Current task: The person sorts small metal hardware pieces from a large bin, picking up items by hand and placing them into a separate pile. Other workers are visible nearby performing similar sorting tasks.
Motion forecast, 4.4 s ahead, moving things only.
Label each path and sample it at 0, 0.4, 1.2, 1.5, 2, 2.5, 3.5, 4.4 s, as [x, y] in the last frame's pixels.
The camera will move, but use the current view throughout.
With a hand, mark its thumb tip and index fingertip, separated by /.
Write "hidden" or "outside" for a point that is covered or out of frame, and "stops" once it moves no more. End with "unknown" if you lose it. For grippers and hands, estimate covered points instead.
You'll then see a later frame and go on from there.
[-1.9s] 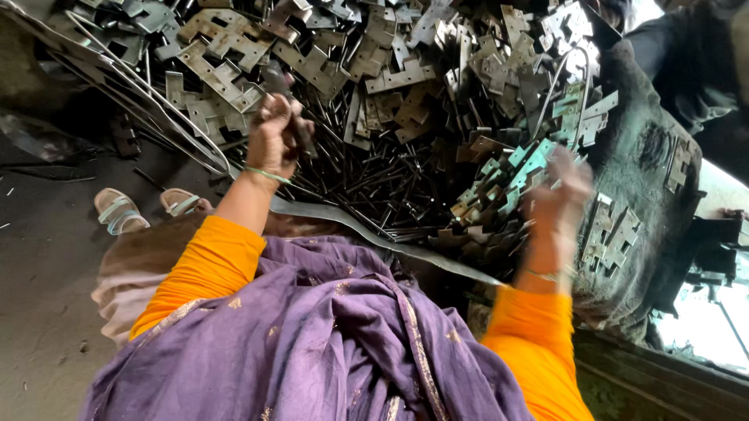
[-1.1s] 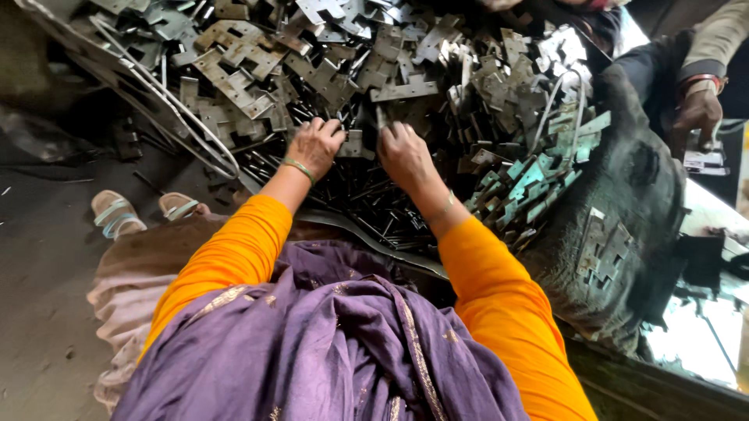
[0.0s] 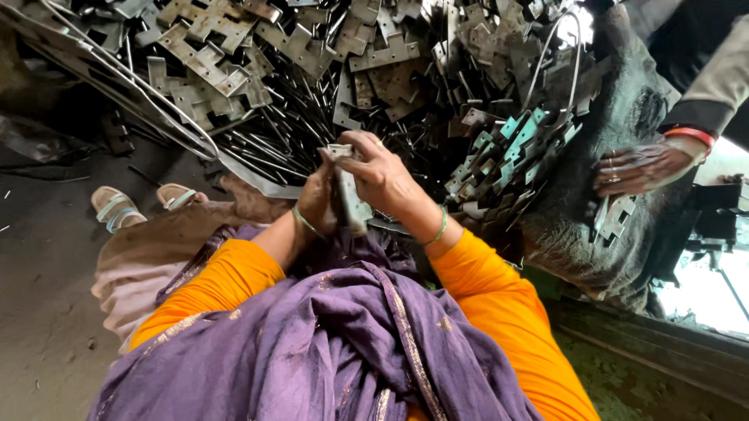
notched metal hinge leaf: [348, 191] [379, 151] [604, 168] [595, 204] hidden hidden hidden hidden
notched metal hinge leaf: [355, 193] [386, 153] [607, 171] [599, 207] hidden hidden hidden hidden
notched metal hinge leaf: hidden hidden [355, 128] [347, 154] [278, 112] [309, 123] [305, 121] [295, 115]
left hand: [330, 154]/[361, 156] [382, 160]/[385, 153] [350, 153]/[362, 142] [334, 166]/[342, 140] [285, 114]/[288, 87] [296, 124]/[299, 119] [300, 119]/[314, 115] [301, 93]/[312, 92]
right hand: [357, 177]/[341, 158] [402, 194]/[401, 162] [575, 178]/[587, 156] [459, 137]/[473, 105] [454, 125]/[450, 121] [406, 172]/[400, 163] [396, 183]/[392, 172] [431, 131]/[422, 125]

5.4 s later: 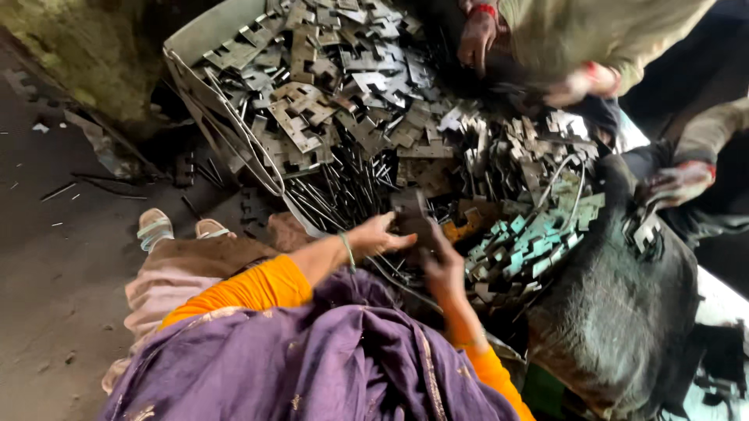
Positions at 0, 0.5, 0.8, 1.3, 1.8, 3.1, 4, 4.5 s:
notched metal hinge leaf: [410, 220] [493, 234] [654, 310] [635, 320] stops
notched metal hinge leaf: [420, 225] [499, 238] [655, 313] [639, 326] stops
notched metal hinge leaf: hidden [304, 95] [308, 99] [335, 142] [347, 154] [362, 214] [378, 235] [373, 221]
notched metal hinge leaf: hidden hidden hidden hidden hidden [419, 211] [382, 243] [376, 226]
left hand: [409, 232]/[406, 223] [313, 140]/[309, 131] [307, 131]/[307, 127] [328, 148]/[329, 123] [347, 161]/[358, 156] [367, 206]/[379, 192] [282, 154]/[292, 149] [237, 124]/[243, 118]
right hand: [419, 254]/[421, 222] [486, 262]/[486, 240] [613, 304]/[639, 297] [544, 272]/[549, 256] [444, 221]/[452, 209] [413, 231]/[422, 213] [389, 262]/[391, 234] [370, 258]/[382, 228]

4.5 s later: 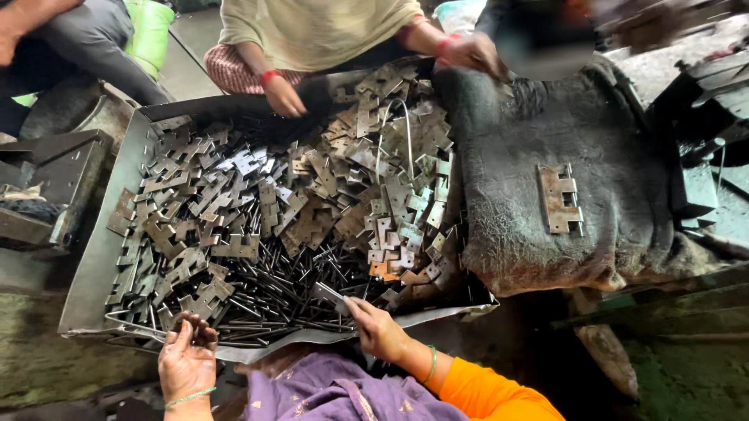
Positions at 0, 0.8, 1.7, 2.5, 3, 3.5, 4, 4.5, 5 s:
notched metal hinge leaf: [334, 298] [349, 281] [600, 156] [544, 184] [544, 184] [544, 184] hidden hidden hidden
notched metal hinge leaf: [338, 301] [353, 283] [605, 155] [549, 181] [549, 181] [549, 181] hidden hidden hidden
notched metal hinge leaf: hidden hidden hidden [245, 279] [245, 279] [258, 280] [326, 277] [343, 290] [347, 297]
left hand: [184, 324]/[185, 315] [183, 333]/[182, 327] [203, 347]/[200, 340] [256, 375]/[264, 366] [252, 376]/[257, 367] [251, 371]/[258, 363] [248, 355]/[252, 347] [315, 296]/[297, 287] [325, 299]/[299, 295]
right hand: [362, 325]/[345, 297] [374, 301]/[362, 279] [601, 179]/[599, 154] [271, 291]/[248, 273] [273, 279]/[233, 254] [275, 272]/[255, 260] [341, 272]/[327, 250] [392, 256]/[384, 235] [424, 225]/[430, 206]

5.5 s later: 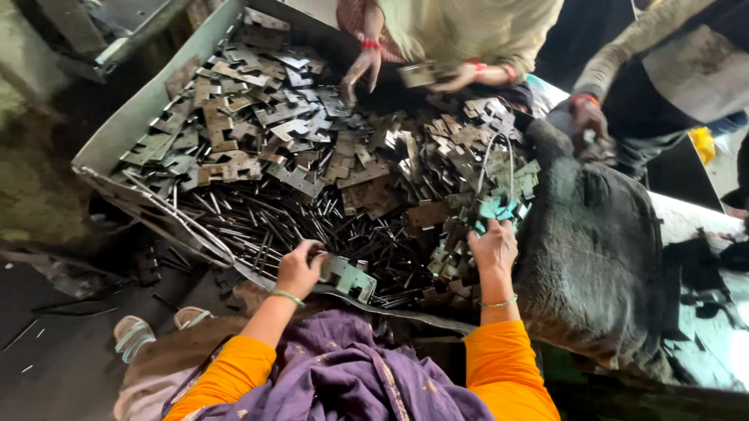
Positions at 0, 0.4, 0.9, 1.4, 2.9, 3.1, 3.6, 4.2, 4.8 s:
notched metal hinge leaf: [348, 278] [348, 278] [348, 278] [348, 278] [337, 293] [336, 295] [350, 286] stops
notched metal hinge leaf: [331, 268] [308, 223] [201, 246] [284, 242] [556, 269] [586, 258] [574, 286] [574, 286] hidden
notched metal hinge leaf: hidden [471, 243] [421, 262] [442, 247] [558, 272] [589, 261] [581, 288] [581, 288] hidden
notched metal hinge leaf: hidden hidden hidden hidden hidden hidden [339, 280] [260, 232] [316, 243]
notched metal hinge leaf: hidden hidden hidden hidden hidden hidden hidden [455, 276] [477, 264]
left hand: [324, 255]/[319, 247] [290, 220]/[288, 214] [182, 234]/[170, 219] [303, 243]/[303, 243] [328, 298]/[315, 271] [325, 289]/[316, 276] [349, 277]/[344, 260] [222, 220]/[233, 216] [325, 246]/[329, 245]
right hand: [473, 232]/[488, 224] [478, 245]/[482, 235] [444, 276]/[440, 263] [459, 270]/[457, 259] [536, 276]/[553, 255] [581, 285]/[588, 261] [473, 274]/[473, 253] [473, 264]/[469, 246] [490, 300]/[473, 264]

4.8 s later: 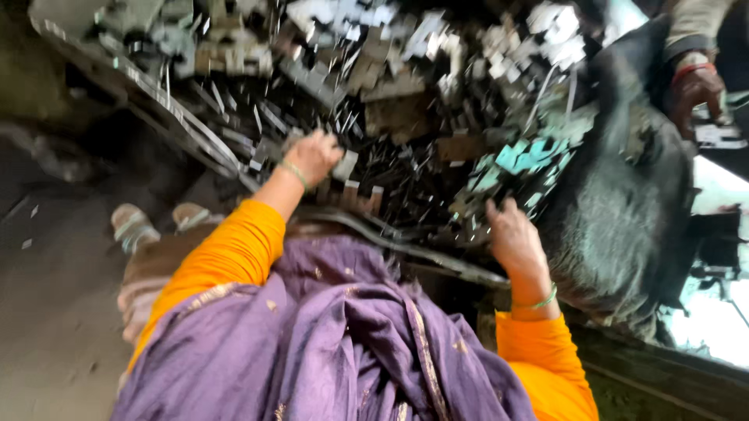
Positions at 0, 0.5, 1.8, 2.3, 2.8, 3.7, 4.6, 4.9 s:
notched metal hinge leaf: [318, 153] [326, 131] [585, 227] [605, 237] [605, 237] hidden hidden hidden
notched metal hinge leaf: [497, 201] [468, 205] [589, 231] [613, 240] [613, 240] hidden hidden hidden
notched metal hinge leaf: [283, 169] [283, 169] [286, 177] [292, 158] [323, 161] [330, 178] [326, 171] [321, 166]
notched metal hinge leaf: hidden hidden hidden hidden [459, 219] [445, 213] [448, 233] [466, 230]
left hand: [328, 157]/[333, 157] [338, 127]/[342, 128] [290, 191]/[303, 174] [279, 153]/[276, 140] [322, 165]/[328, 152] [342, 179]/[348, 177] [335, 179]/[333, 181] [332, 172]/[330, 174]
right hand: [499, 239]/[491, 199] [476, 216]/[476, 197] [563, 227]/[580, 208] [559, 218]/[566, 202] [447, 219]/[459, 206] [475, 207]/[478, 189] [467, 200]/[460, 201] [470, 200]/[460, 197]

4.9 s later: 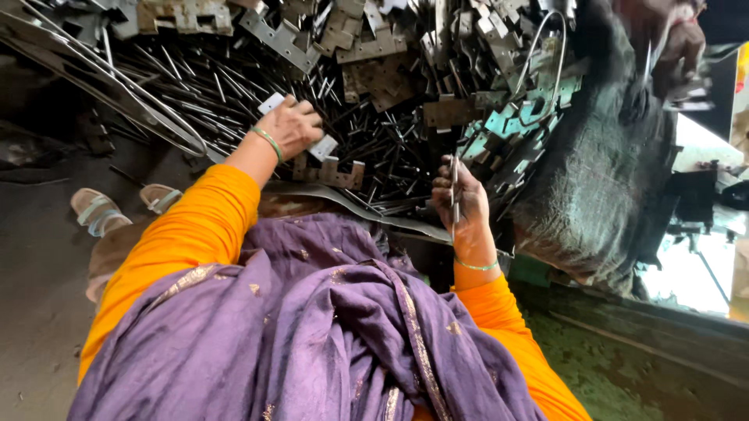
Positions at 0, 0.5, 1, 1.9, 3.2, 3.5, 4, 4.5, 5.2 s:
notched metal hinge leaf: [298, 126] [288, 102] [319, 156] [597, 161] hidden hidden hidden hidden hidden
notched metal hinge leaf: [454, 193] [439, 195] [393, 164] [600, 163] hidden hidden hidden hidden hidden
notched metal hinge leaf: hidden hidden hidden [345, 186] [300, 141] [293, 103] [319, 152] [419, 165] [587, 183]
notched metal hinge leaf: hidden hidden hidden hidden [432, 168] [450, 164] [328, 156] [425, 167] [594, 184]
left hand: [312, 135]/[309, 138] [290, 108]/[291, 105] [324, 144]/[331, 115] [332, 201]/[331, 185] [313, 142]/[314, 142] [307, 113]/[313, 107] [331, 138]/[353, 143] [138, 123]/[122, 122] [199, 144]/[190, 125]
right hand: [458, 161]/[447, 159] [445, 166]/[433, 164] [396, 166]/[400, 128] [580, 185]/[606, 155] [458, 145]/[465, 125] [457, 137]/[445, 125] [354, 191]/[338, 142] [434, 178]/[433, 152] [516, 144]/[516, 126]

